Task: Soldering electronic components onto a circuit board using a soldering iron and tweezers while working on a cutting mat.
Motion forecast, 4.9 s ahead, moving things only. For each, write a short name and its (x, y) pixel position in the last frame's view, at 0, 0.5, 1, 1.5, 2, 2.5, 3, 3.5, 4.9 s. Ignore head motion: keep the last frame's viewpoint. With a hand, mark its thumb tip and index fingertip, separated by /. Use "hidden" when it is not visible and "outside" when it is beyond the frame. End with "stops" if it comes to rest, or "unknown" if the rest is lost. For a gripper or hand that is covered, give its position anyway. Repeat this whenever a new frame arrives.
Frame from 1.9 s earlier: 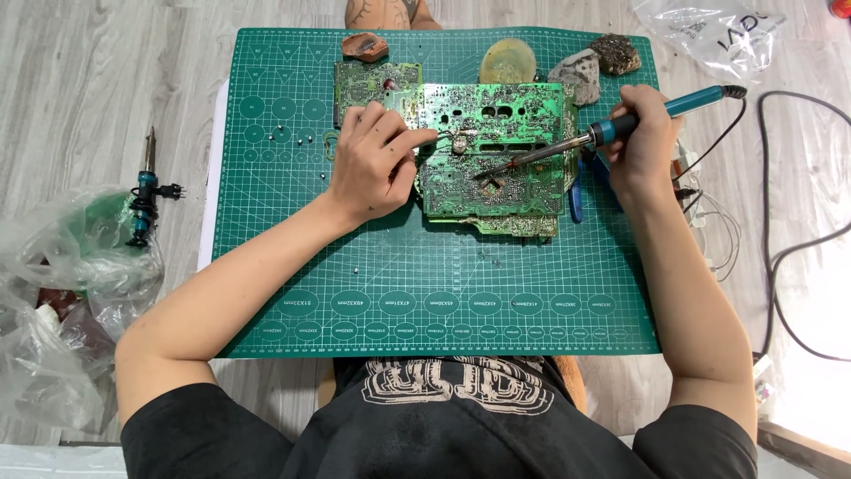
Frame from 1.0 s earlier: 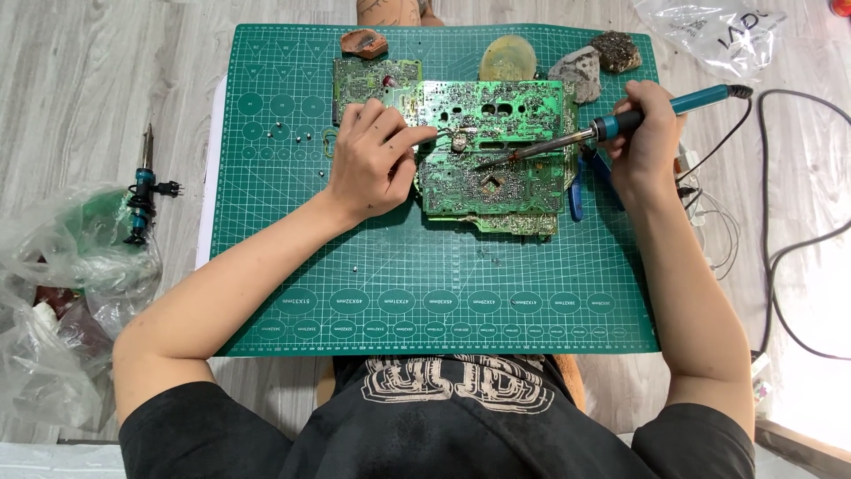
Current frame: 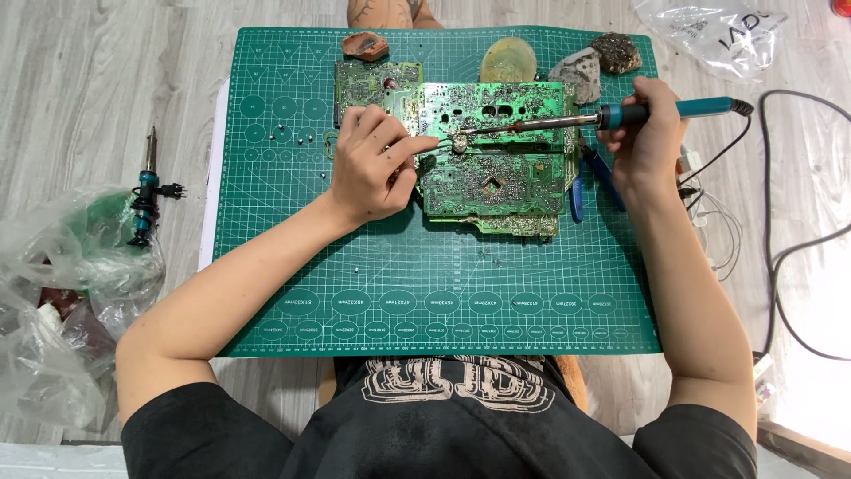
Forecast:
teal soldering iron: (609, 117) (598, 121) (595, 122) (603, 121) (595, 124) (593, 123) (590, 123) (593, 120) (616, 123)
right hand: (645, 81)/(639, 104) (632, 82)/(626, 106) (629, 84)/(624, 106) (639, 85)/(630, 105) (629, 88)/(625, 107) (627, 84)/(624, 108) (622, 84)/(620, 108) (625, 82)/(624, 107) (655, 82)/(653, 108)

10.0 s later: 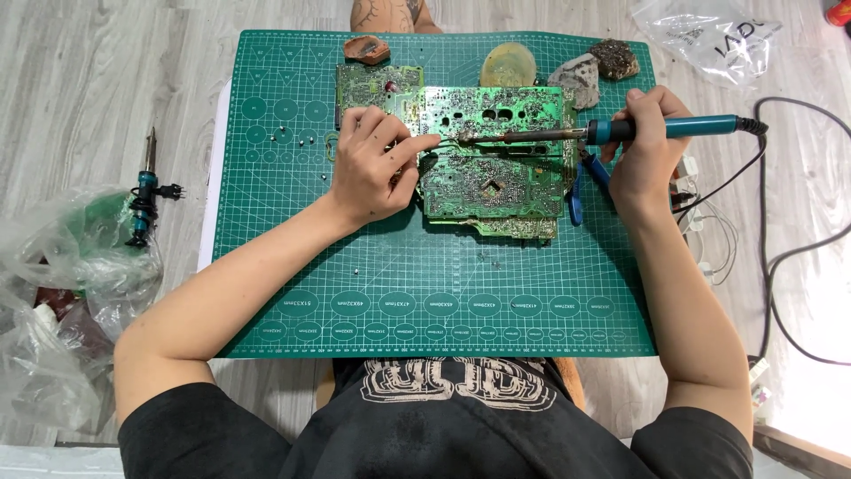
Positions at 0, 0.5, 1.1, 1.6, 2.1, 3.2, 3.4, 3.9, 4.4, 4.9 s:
right hand: (639, 95)/(637, 121) (646, 91)/(643, 119) (647, 90)/(639, 115) (659, 87)/(653, 114) (644, 93)/(642, 119) (651, 92)/(647, 119) (647, 91)/(645, 119) (646, 93)/(644, 120) (648, 94)/(644, 120) (654, 85)/(645, 119)

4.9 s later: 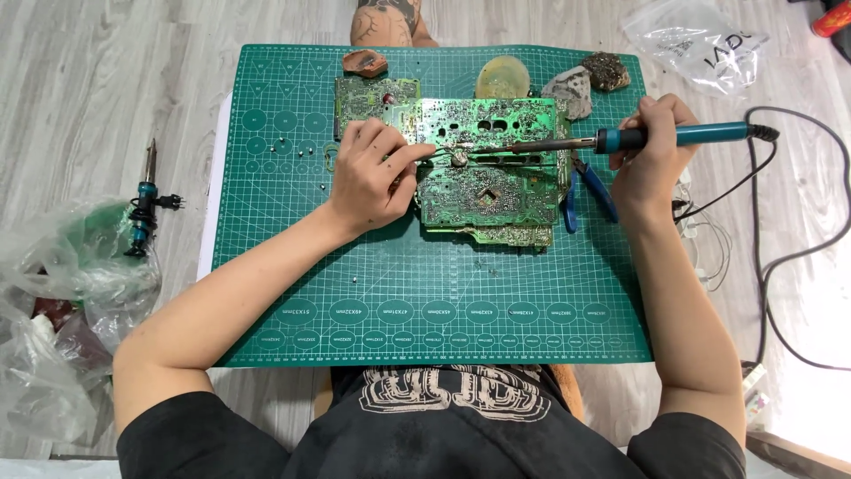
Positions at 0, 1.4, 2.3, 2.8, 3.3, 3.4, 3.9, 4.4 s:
teal soldering iron: (608, 141) (597, 145) (597, 147) (602, 148) (591, 147) stops
right hand: (649, 97)/(640, 129) (637, 103)/(627, 136) (637, 108)/(637, 138) (644, 109)/(641, 138) (630, 111)/(628, 137) stops

